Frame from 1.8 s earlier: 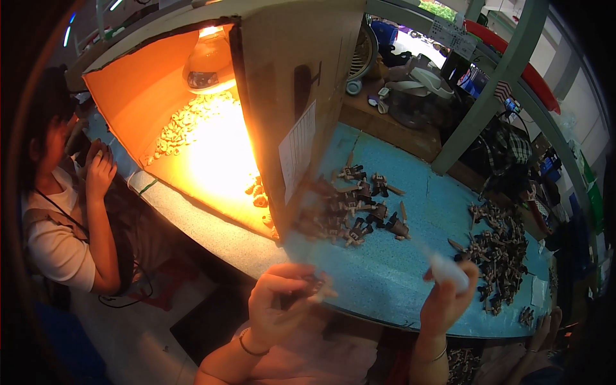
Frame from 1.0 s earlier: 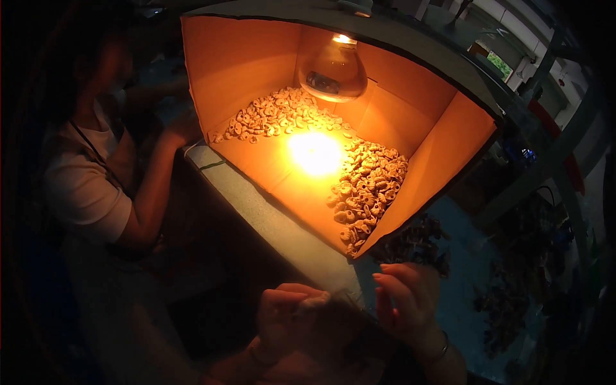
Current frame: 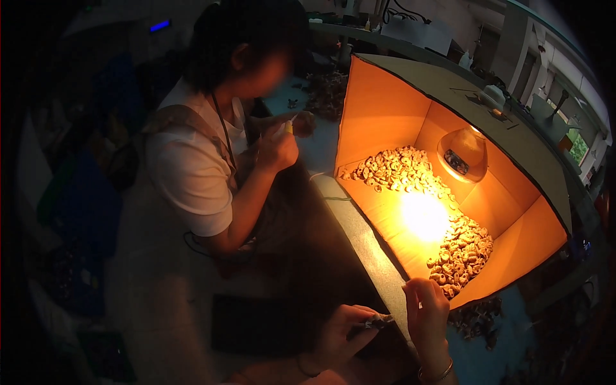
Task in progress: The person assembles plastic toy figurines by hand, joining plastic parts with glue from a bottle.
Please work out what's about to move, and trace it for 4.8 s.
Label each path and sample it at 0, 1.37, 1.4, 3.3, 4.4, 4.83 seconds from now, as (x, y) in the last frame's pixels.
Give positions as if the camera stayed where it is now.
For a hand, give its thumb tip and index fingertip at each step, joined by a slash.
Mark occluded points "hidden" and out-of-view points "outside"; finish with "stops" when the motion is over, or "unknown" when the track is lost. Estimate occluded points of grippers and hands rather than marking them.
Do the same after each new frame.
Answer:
brown and black toy figurine: (371, 323) (453, 371) (452, 371) (441, 356) (455, 364) (463, 368)
small beige plastic collar piece: (406, 287) (461, 368) (461, 368) (448, 352) hidden hidden
left hand: (374, 331)/(368, 317) (442, 382)/(446, 367) (442, 382)/(445, 367) (436, 364)/(439, 355) (444, 379)/(451, 355) (455, 381)/(467, 356)
right hand: (411, 285)/(415, 285) (456, 377)/(471, 368) (455, 377)/(470, 368) (448, 367)/(462, 353) (442, 371)/(465, 353) (463, 383)/(462, 357)

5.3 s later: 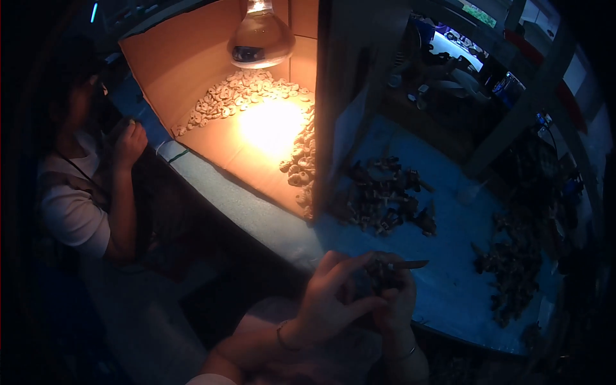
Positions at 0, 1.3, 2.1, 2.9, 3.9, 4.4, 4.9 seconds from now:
white plastic glue bottle: (469, 193) (469, 193) (469, 193) (471, 228) (455, 338) (449, 336) (448, 343)
brown and black toy figurine: (380, 274) (414, 301) (436, 230) (413, 215) stops
brown and black toy figurine: hidden hidden hidden (397, 267) (362, 273) stops
left hand: (380, 304)/(372, 255) (392, 320)/(392, 281) (433, 225)/(430, 207) (389, 275)/(391, 258) (352, 280)/(345, 272) unknown
right hand: (390, 296)/(381, 255) (403, 322)/(412, 287) (481, 274)/(505, 262) (462, 231)/(465, 224) (429, 365)/(457, 330) (420, 361)/(450, 330) (425, 369)/(451, 336)

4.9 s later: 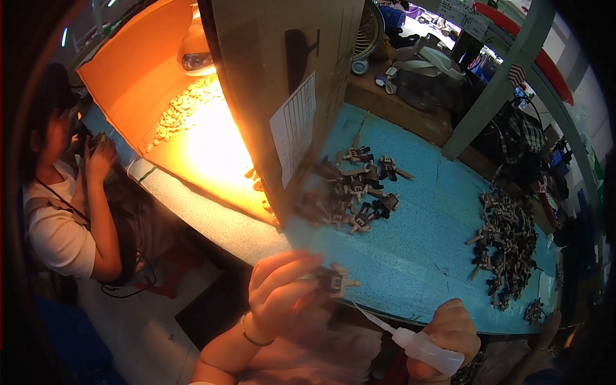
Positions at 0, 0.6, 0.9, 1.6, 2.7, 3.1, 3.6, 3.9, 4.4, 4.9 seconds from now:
white plastic glue bottle: (430, 351) (439, 352) (432, 353) (434, 350) (437, 337) (462, 278) (452, 169) (445, 168) stops
brown and black toy figurine: (331, 280) (325, 279) (326, 279) (326, 281) (329, 284) (320, 280) (281, 286) (215, 276) (165, 281) (182, 280)
left hand: (325, 287)/(308, 282) (321, 287)/(305, 277) (326, 290)/(309, 276) (331, 298)/(310, 279) (329, 298)/(310, 278) (325, 294)/(308, 276) (289, 295)/(270, 279) (228, 283)/(208, 270) (172, 294)/(158, 277) (189, 288)/(175, 278)
right hand: (410, 376)/(438, 336) (434, 374)/(452, 334) (411, 378)/(437, 336) (415, 376)/(438, 332) (421, 363)/(444, 319) (458, 287)/(460, 263) (443, 169)/(453, 167) (351, 234)/(358, 220) (241, 169)/(247, 166) (231, 157)/(234, 157)

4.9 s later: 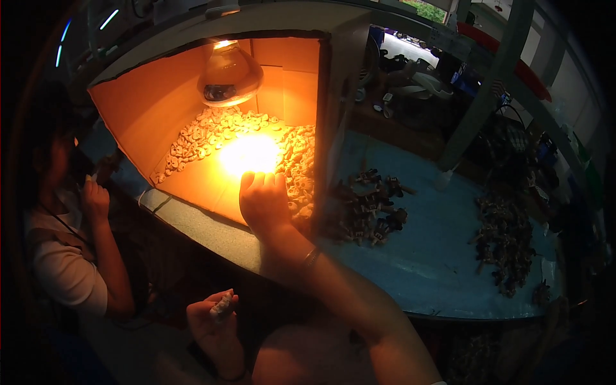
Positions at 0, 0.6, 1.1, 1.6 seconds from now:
brown and black toy figurine: (221, 306) (302, 303) (379, 280) (383, 283)
small beige plastic collar piece: hidden (348, 291) (422, 270) (399, 270)
left hand: (232, 312)/(213, 304) (305, 308)/(289, 295) (379, 293)/(373, 274) (377, 298)/(381, 276)
right hand: (251, 186)/(254, 186) (356, 292)/(347, 283) (418, 275)/(418, 261) (403, 275)/(408, 262)

